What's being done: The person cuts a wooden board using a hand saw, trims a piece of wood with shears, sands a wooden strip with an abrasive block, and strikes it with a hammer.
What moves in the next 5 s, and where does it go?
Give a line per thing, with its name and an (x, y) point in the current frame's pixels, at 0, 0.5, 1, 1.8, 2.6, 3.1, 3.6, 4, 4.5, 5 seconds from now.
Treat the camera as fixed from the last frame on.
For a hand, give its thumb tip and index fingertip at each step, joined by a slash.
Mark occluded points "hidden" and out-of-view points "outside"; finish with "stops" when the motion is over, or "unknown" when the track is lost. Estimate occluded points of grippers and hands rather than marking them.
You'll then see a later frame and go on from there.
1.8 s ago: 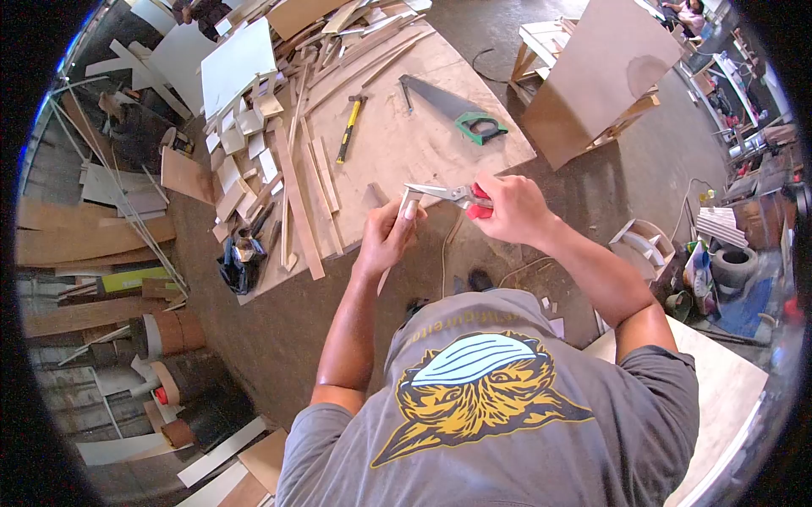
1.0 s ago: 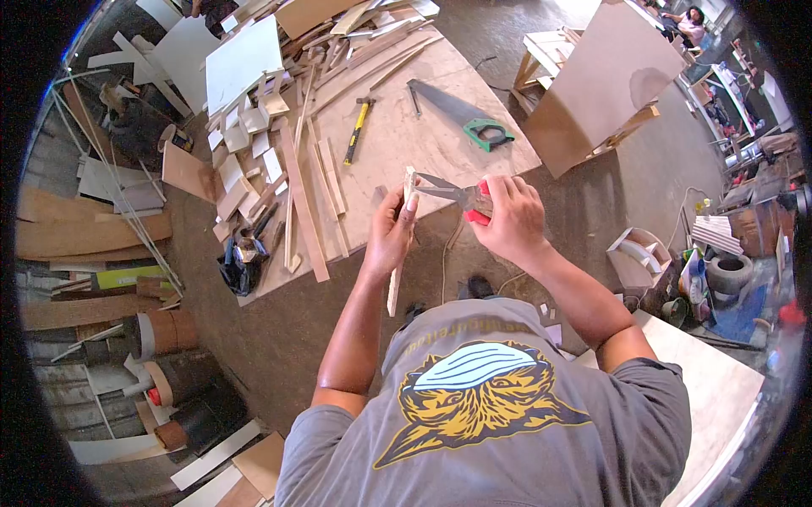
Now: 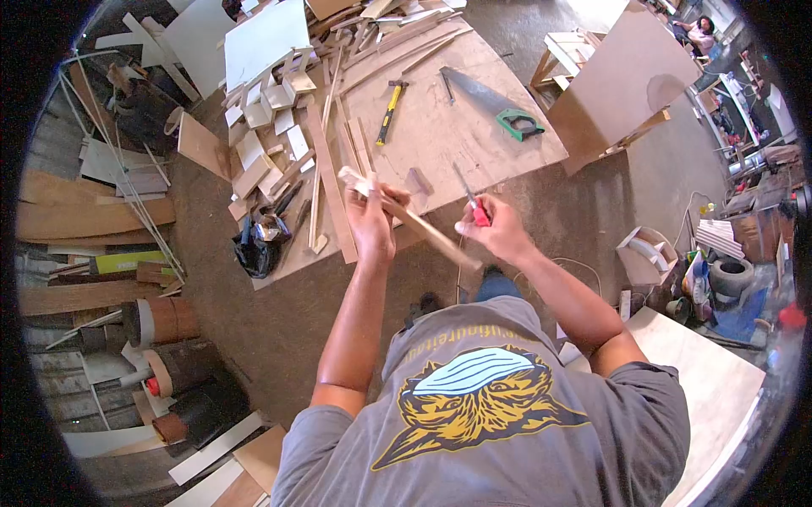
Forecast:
red-handled shears: (473, 200) (497, 154) (507, 70) (464, 93) (406, 59) (429, 25) (481, 13) (513, 45) (566, 136) (648, 209)
thin wooden strip: (409, 218) (419, 181) (451, 117) (433, 132) stops
thin wooden strip: (429, 55) (429, 55) (429, 55) (429, 55) (432, 48) (417, 30) (437, 17) (456, 57) (495, 139) (595, 193)
left hand: (373, 178)/(373, 182) (365, 167)/(366, 170) (387, 138)/(397, 140) (390, 155)/(394, 162) (406, 75)/(409, 78) (423, 28)/(419, 27) (439, 14)/(441, 18) (465, 49)/(462, 50) (509, 133)/(503, 131) (608, 195)/(604, 191)
right hand: (460, 227)/(471, 216) (483, 183)/(483, 173) (496, 85)/(492, 79) (467, 103)/(471, 102) (413, 63)/(414, 56) (425, 29)/(427, 25) (488, 20)/(486, 9) (522, 52)/(522, 32) (570, 146)/(585, 120) (653, 220)/(665, 204)

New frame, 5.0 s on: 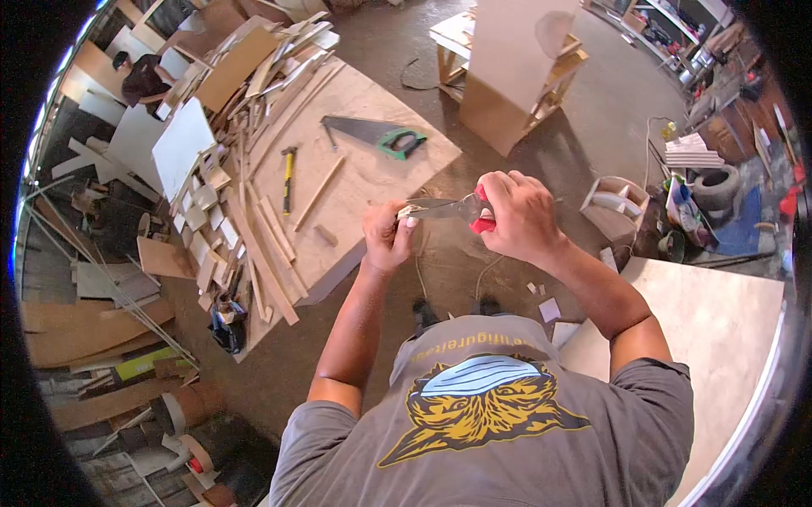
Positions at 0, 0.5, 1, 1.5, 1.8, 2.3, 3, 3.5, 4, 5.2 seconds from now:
red-handled shears: (468, 207) (568, 222) (578, 237) (570, 240) (554, 263) (571, 236) (559, 240) (571, 229) (571, 228) (564, 241)
thin wooden strip: (406, 214) (526, 226) (524, 256) (512, 264) (515, 267) (513, 254) (507, 260) (517, 264) (527, 259) (531, 250)
left hand: (412, 213)/(410, 210) (528, 224)/(524, 223) (542, 241)/(539, 240) (538, 247)/(531, 246) (536, 254)/(532, 250) (528, 240)/(524, 243) (527, 244)/(520, 249) (524, 237)/(518, 237) (532, 236)/(531, 245) (536, 249)/(527, 253)
right hand: (487, 213)/(489, 191) (579, 237)/(592, 217) (589, 250)/(599, 231) (583, 252)/(592, 233) (566, 268)/(573, 249) (580, 255)/(588, 235) (573, 255)/(582, 235) (580, 245)/(590, 225) (584, 242)/(592, 222) (579, 250)/(587, 232)

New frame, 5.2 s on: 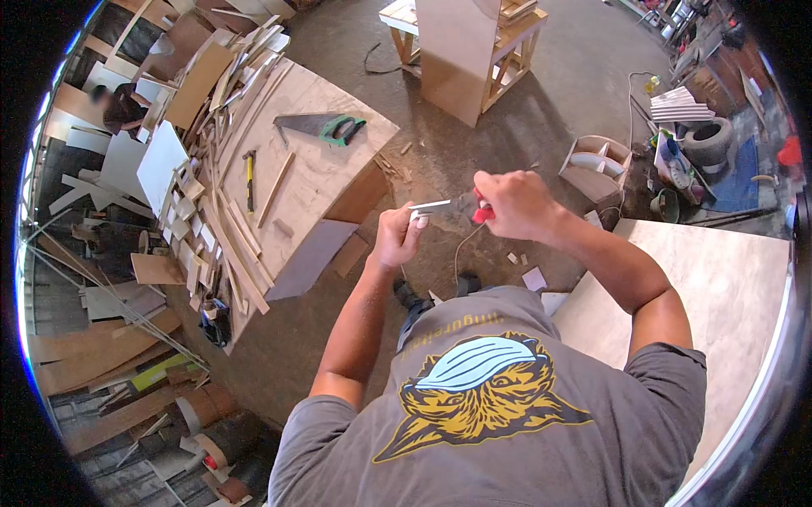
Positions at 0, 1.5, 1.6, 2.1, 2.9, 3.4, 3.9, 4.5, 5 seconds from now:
red-handled shears: (464, 204) (288, 186) (289, 180) (278, 145) (267, 140) stops
thin wooden strip: (410, 218) (251, 228) (250, 226) (266, 213) (254, 197) (211, 231) (228, 205) (250, 186) (254, 184)
small brown sanding block: (283, 228) (283, 228) (283, 228) (283, 228) (283, 228) (280, 227) (303, 182) (253, 187) (263, 185)
left hand: (426, 216)/(421, 222) (222, 212)/(234, 207) (223, 215)/(235, 209) (239, 212)/(253, 205) (226, 203)/(236, 203) (190, 236)/(196, 235) (212, 216)/(222, 214) (231, 194)/(243, 197) (230, 194)/(244, 197)
right hand: (480, 212)/(488, 191) (275, 197)/(297, 180) (275, 188)/(297, 177) (272, 151)/(283, 144) (301, 183)/(301, 178) (286, 240)/(282, 233) (301, 190)/(309, 187) (259, 194)/(251, 184) (269, 191)/(261, 184)

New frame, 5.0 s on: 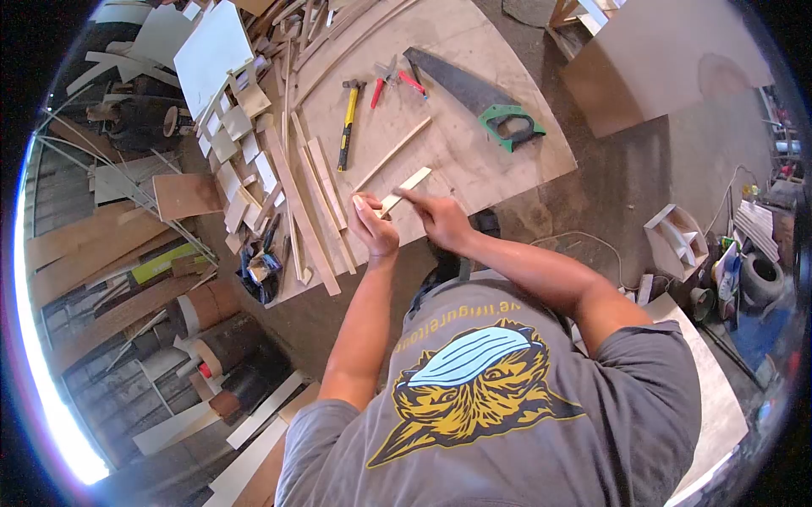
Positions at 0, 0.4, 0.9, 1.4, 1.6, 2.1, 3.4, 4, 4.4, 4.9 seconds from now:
thin wooden strip: (397, 195) (389, 193) (361, 201) (363, 190) (358, 185) (359, 182) (357, 182) (365, 176) stops
small brown sanding block: (405, 193) (392, 194) (405, 176) (345, 196) (385, 175) (389, 172) (361, 180) (345, 187) (379, 172) (380, 173)
left hand: (354, 201)/(374, 209) (341, 201)/(366, 209) (317, 203)/(340, 213) (317, 190)/(336, 198) (319, 180)/(338, 184) (323, 175)/(343, 183) (318, 176)/(326, 166) (330, 174)/(344, 182) stops
right hand: (415, 208)/(403, 191) (404, 208)/(391, 191) (414, 185)/(400, 171) (373, 205)/(361, 188) (396, 187)/(390, 170) (396, 180)/(391, 163) (380, 194)/(367, 178) (372, 201)/(359, 179) (386, 194)/(367, 172) (389, 196)/(374, 170)

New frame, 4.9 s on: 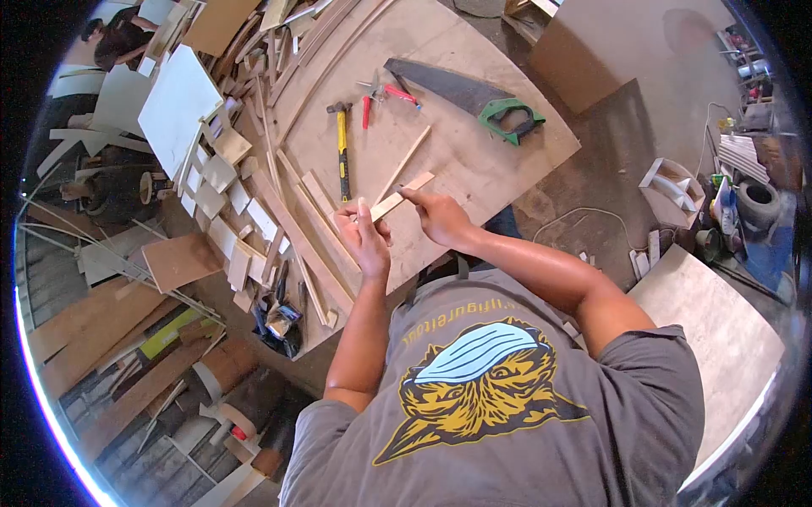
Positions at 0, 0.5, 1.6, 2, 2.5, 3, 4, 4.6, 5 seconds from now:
thin wooden strip: (403, 162) (403, 162) (403, 162) (403, 162) (403, 162) (403, 162) (405, 158) (416, 174) (404, 194)
thin wooden strip: (392, 200) (399, 196) (390, 192) (391, 189) (396, 180) (406, 180) (458, 127) (470, 131) (470, 131)
small brown sanding block: (409, 193) (431, 175) (374, 200) (429, 155) (449, 139) (454, 182) (494, 149) (437, 119) (459, 127)
left hand: (359, 202)/(361, 210) (365, 197)/(366, 213) (344, 207)/(359, 218) (332, 213)/(352, 220) (315, 217)/(337, 218) (362, 165)/(369, 168) (402, 186)/(392, 187) (407, 203)/(392, 199) (373, 232)/(372, 236)
right hand: (416, 216)/(395, 192) (438, 182)/(427, 165) (400, 219)/(375, 198) (438, 170)/(432, 147) (459, 152)/(453, 134) (462, 192)/(461, 190) (491, 158)/(491, 153) (432, 131)/(437, 142) (458, 132)/(459, 140)

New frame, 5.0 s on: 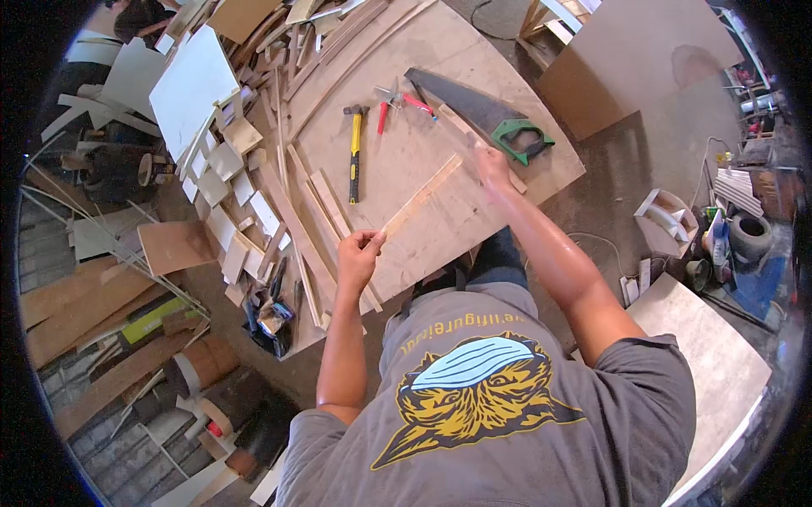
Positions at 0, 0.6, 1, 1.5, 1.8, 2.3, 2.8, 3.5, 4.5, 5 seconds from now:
small brown sanding block: (475, 142) (430, 181) (425, 189) (435, 177) (439, 169) (445, 168) (442, 170) (444, 168) (421, 173) (431, 176)
left hand: (384, 235)/(381, 239) (391, 227)/(384, 229) (393, 222)/(387, 224) (394, 216)/(389, 219) (392, 215)/(386, 217) (389, 213)/(383, 216) (383, 216)/(380, 219) (375, 216)/(378, 220) (377, 222)/(380, 218) (385, 227)/(384, 222)
right hand: (473, 146)/(472, 154) (445, 191)/(423, 176) (441, 198)/(422, 184) (447, 192)/(430, 180) (452, 180)/(446, 171) (454, 181)/(438, 170) (453, 187)/(439, 166) (450, 189)/(443, 170) (442, 176)/(427, 164) (457, 185)/(437, 169)

